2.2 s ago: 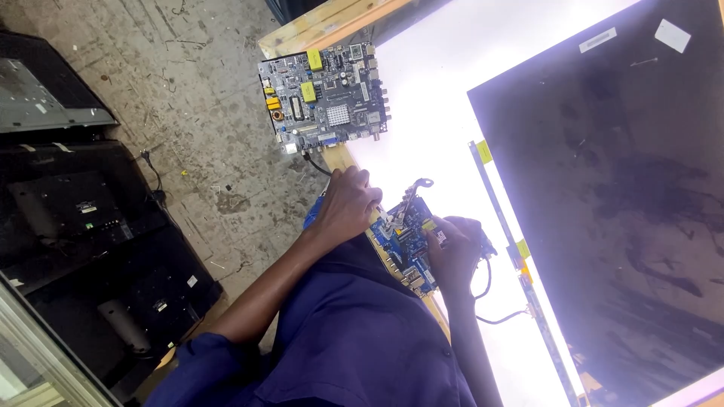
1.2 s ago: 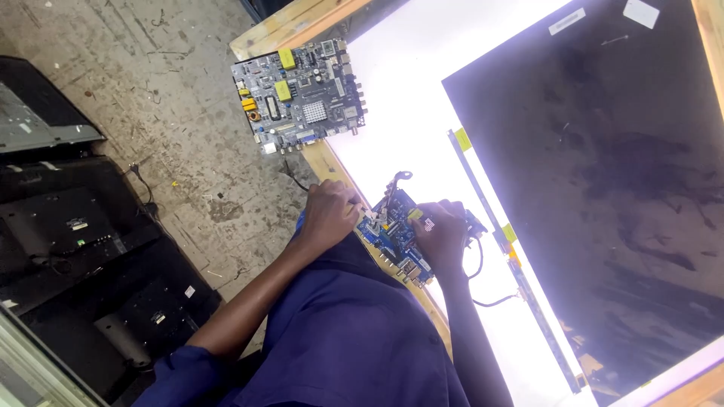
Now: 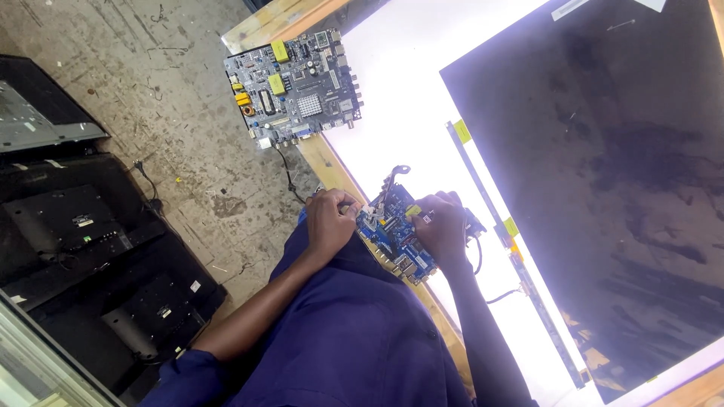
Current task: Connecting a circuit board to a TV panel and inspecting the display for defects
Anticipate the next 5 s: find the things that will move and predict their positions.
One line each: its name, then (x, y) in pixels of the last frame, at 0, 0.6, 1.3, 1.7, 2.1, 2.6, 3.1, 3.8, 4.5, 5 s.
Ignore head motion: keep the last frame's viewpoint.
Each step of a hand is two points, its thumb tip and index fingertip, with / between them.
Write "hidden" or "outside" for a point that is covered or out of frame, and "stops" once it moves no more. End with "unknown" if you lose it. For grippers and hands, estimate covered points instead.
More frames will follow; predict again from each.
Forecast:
blue circuit board: (407, 232) (407, 233) (408, 231) (407, 230) (407, 229) (428, 230) stops
black power cable: (292, 188) (295, 193) (292, 195) (295, 195) (290, 191) (296, 180) (308, 196) stops
left hand: (359, 207)/(356, 210) (360, 210)/(359, 211) (360, 210)/(358, 211) (359, 210)/(356, 212) (360, 210)/(355, 209) (348, 206)/(348, 196) (375, 216)/(376, 200) (387, 216)/(385, 206) stops
right hand: (409, 219)/(414, 208) (411, 217)/(415, 209) (409, 217)/(413, 210) (409, 216)/(413, 210) (413, 220)/(415, 207) (374, 209)/(384, 216) (390, 230)/(392, 224) (384, 234)/(390, 231) stops

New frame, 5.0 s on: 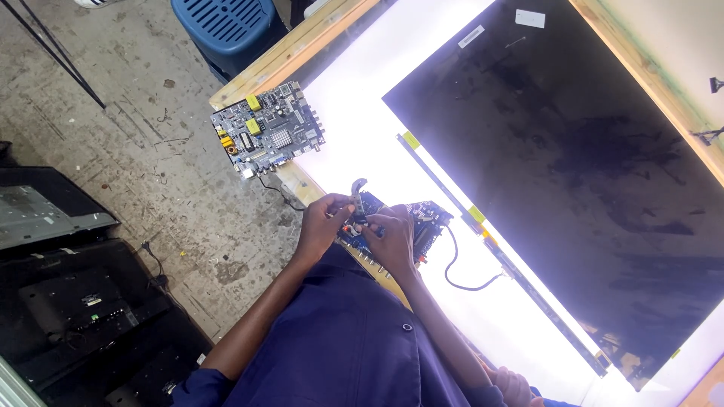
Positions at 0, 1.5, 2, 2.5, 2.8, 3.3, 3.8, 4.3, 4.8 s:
black power cable: (287, 201) hidden (336, 213) (317, 208) (313, 208) (314, 208) (303, 204) (301, 205) (336, 217)
left hand: (355, 207)/(354, 201) (361, 210)/(353, 197) (361, 204)/(359, 195) (347, 196)/(345, 194) (345, 195)/(344, 193) (347, 195)/(346, 196) (339, 190)/(333, 198) (335, 192)/(327, 197) (381, 221)/(370, 236)
right hand: (356, 228)/(362, 224) (360, 228)/(365, 219) (424, 228)/(432, 223) (512, 308)/(498, 298) (515, 305)/(494, 301) (514, 305)/(489, 301) (512, 306)/(491, 303) stops

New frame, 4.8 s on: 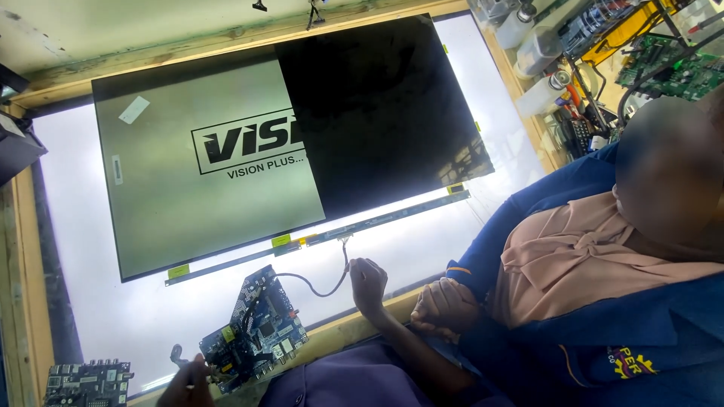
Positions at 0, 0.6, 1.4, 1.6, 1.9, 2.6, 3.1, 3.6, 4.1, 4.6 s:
black power cable: (208, 381) (196, 399) stops
left hand: (212, 357)/(221, 374) (306, 352)/(290, 373) (304, 349)/(283, 375) (304, 349)/(282, 374) (305, 350)/(284, 373) (297, 355)/(286, 375) (302, 352)/(285, 374) (303, 351)/(290, 373) (304, 351)/(286, 372) (304, 350)/(285, 371)

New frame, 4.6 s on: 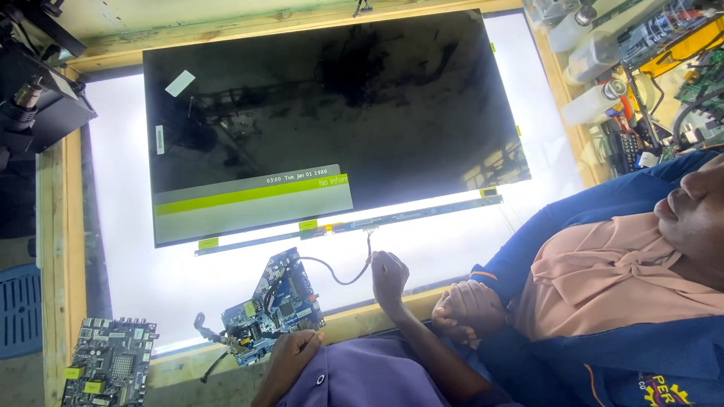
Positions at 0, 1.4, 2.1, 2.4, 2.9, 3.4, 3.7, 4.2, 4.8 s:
right hand: (378, 252)/(370, 267) (369, 235)/(386, 215) (378, 234)/(387, 214) (371, 234)/(383, 214) (365, 237)/(374, 219) (386, 229)/(399, 212) (382, 229)/(396, 211) stops

